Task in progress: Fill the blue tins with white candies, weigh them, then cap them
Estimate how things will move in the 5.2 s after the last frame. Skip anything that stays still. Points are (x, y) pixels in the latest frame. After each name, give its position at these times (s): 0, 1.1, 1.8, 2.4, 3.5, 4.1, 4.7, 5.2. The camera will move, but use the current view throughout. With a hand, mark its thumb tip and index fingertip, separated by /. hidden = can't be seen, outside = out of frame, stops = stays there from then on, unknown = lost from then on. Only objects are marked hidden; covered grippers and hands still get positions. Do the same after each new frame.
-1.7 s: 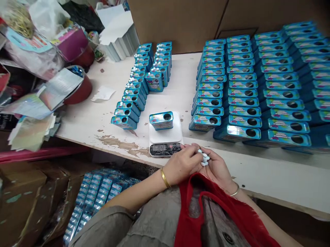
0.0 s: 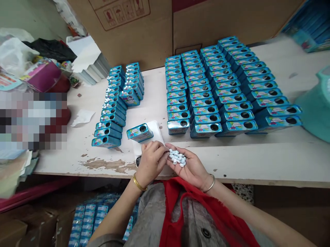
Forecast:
blue candy tin: (140, 132) (145, 133) (181, 136) stops
blue candy tin: (130, 97) (130, 97) (130, 97) (130, 97) (138, 115) (136, 140) stops
handful of white candies: (177, 158) (180, 161) (190, 161) (184, 149) (185, 152) (183, 174) (186, 178) (164, 155)
left hand: (168, 153)/(169, 152) (150, 138)/(148, 128) (152, 118)/(151, 112) (147, 114)/(147, 114) (135, 116)/(133, 116) (169, 176)/(168, 170) (184, 183)/(185, 178) (132, 145)/(128, 135)
right hand: (176, 149)/(168, 143) (178, 153)/(168, 149) (185, 154)/(179, 151) (183, 142)/(177, 140) (183, 147)/(178, 145) (180, 164)/(173, 162) (176, 167)/(171, 166) (160, 147)/(152, 143)

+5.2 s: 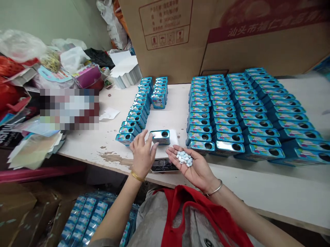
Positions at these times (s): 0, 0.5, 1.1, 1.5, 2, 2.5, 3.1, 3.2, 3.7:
handful of white candies: (185, 158) (186, 154) (185, 152) (186, 151) (202, 176) (202, 177) (190, 161) stops
left hand: (156, 143)/(154, 134) (178, 155)/(186, 147) (178, 149)/(181, 148) (168, 132)/(170, 131) (199, 171)/(197, 171) (199, 171)/(199, 171) (177, 144)/(179, 140) (169, 136)/(171, 132) (178, 143)/(177, 141)
right hand: (183, 150)/(174, 146) (183, 143)/(179, 139) (183, 143)/(178, 136) (185, 141)/(177, 135) (196, 164)/(193, 161) (196, 166)/(197, 164) (188, 152)/(183, 148) (188, 152)/(181, 148) (190, 154)/(184, 151)

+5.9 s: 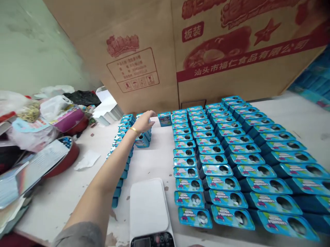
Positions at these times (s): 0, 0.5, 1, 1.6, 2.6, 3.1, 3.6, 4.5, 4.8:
blue candy tin: (142, 140) (144, 154) (153, 206) (146, 213) stops
left hand: (154, 123)/(156, 117) (143, 159)/(141, 157) (151, 217)/(149, 212) outside (153, 237)/(157, 226) outside outside outside outside

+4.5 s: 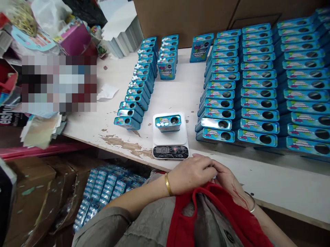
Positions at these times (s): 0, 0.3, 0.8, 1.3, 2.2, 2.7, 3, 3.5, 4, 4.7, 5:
blue candy tin: (168, 123) (168, 123) (168, 123) (170, 122) (172, 105) (195, 44) (197, 52) stops
blue candy tin: (167, 69) (167, 69) (167, 69) (167, 69) (167, 69) (167, 69) (166, 58) (173, 92) (170, 123) stops
handful of white candies: (210, 174) (212, 176) (208, 171) (204, 167) (205, 162) (208, 161) (209, 160) (211, 159) (211, 170) (211, 176) (206, 166)
left hand: (212, 174)/(208, 175) (209, 173)/(205, 175) (203, 166)/(202, 161) (179, 136)/(176, 118) (178, 106)/(176, 93) (198, 44)/(201, 36) (174, 54)/(175, 46) (172, 93)/(167, 92) (200, 151)/(198, 142) (202, 171)/(203, 167) (200, 164)/(198, 155)
right hand: (203, 160)/(198, 158) (200, 161)/(194, 156) (200, 159)/(197, 157) (199, 157)/(190, 152) (201, 151)/(193, 149) unknown

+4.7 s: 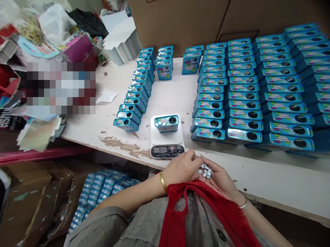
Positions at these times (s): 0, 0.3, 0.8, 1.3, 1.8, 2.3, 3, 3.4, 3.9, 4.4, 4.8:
blue candy tin: (167, 123) (167, 123) (174, 130) (161, 132) (161, 127) (164, 130) (163, 122) stops
handful of white candies: (205, 171) (200, 162) (184, 141) (183, 142) (183, 139) (184, 140) (193, 155) (201, 162) (194, 153) (202, 156) (207, 162)
left hand: (197, 168)/(198, 164) (194, 159)/(192, 151) (167, 132)/(172, 124) (164, 140)/(173, 140) (160, 137)/(170, 135) (161, 133)/(161, 124) (185, 157)/(187, 144) (200, 166)/(197, 163) (179, 133)/(183, 132) (146, 112)/(148, 108) (138, 115)/(139, 114)
right hand: (197, 158)/(195, 157) (194, 152)/(189, 149) (184, 130)/(180, 126) (178, 130)/(175, 127) (180, 131)/(177, 126) (183, 131)/(180, 127) (191, 145)/(184, 141) (196, 152)/(189, 147) (192, 146)/(187, 141) (200, 150)/(194, 145) (204, 155)/(198, 151)

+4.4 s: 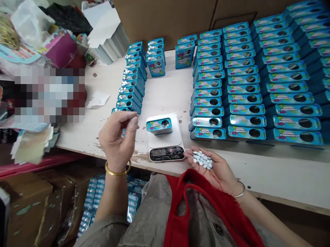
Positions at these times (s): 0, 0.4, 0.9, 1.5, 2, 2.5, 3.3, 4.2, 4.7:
blue candy tin: (159, 126) (159, 126) (159, 126) (167, 73) (184, 59) stops
blue candy tin: (156, 65) (156, 65) (156, 65) (156, 65) (156, 65) (151, 60) (165, 122) (160, 126) (160, 126)
handful of white candies: (203, 159) (208, 164) (206, 164) (203, 161) (203, 161) (203, 162) (204, 170) (206, 168) (191, 156)
left hand: (137, 121)/(139, 116) (129, 124)/(130, 122) (140, 127)/(139, 123) (164, 78)/(166, 67) (162, 54)/(164, 46) (152, 61)/(155, 63) (178, 133)/(180, 121) (200, 166)/(200, 164) (174, 141)/(179, 136)
right hand: (200, 153)/(194, 148) (204, 157)/(198, 153) (204, 154)/(197, 153) (196, 149)/(192, 152) unknown

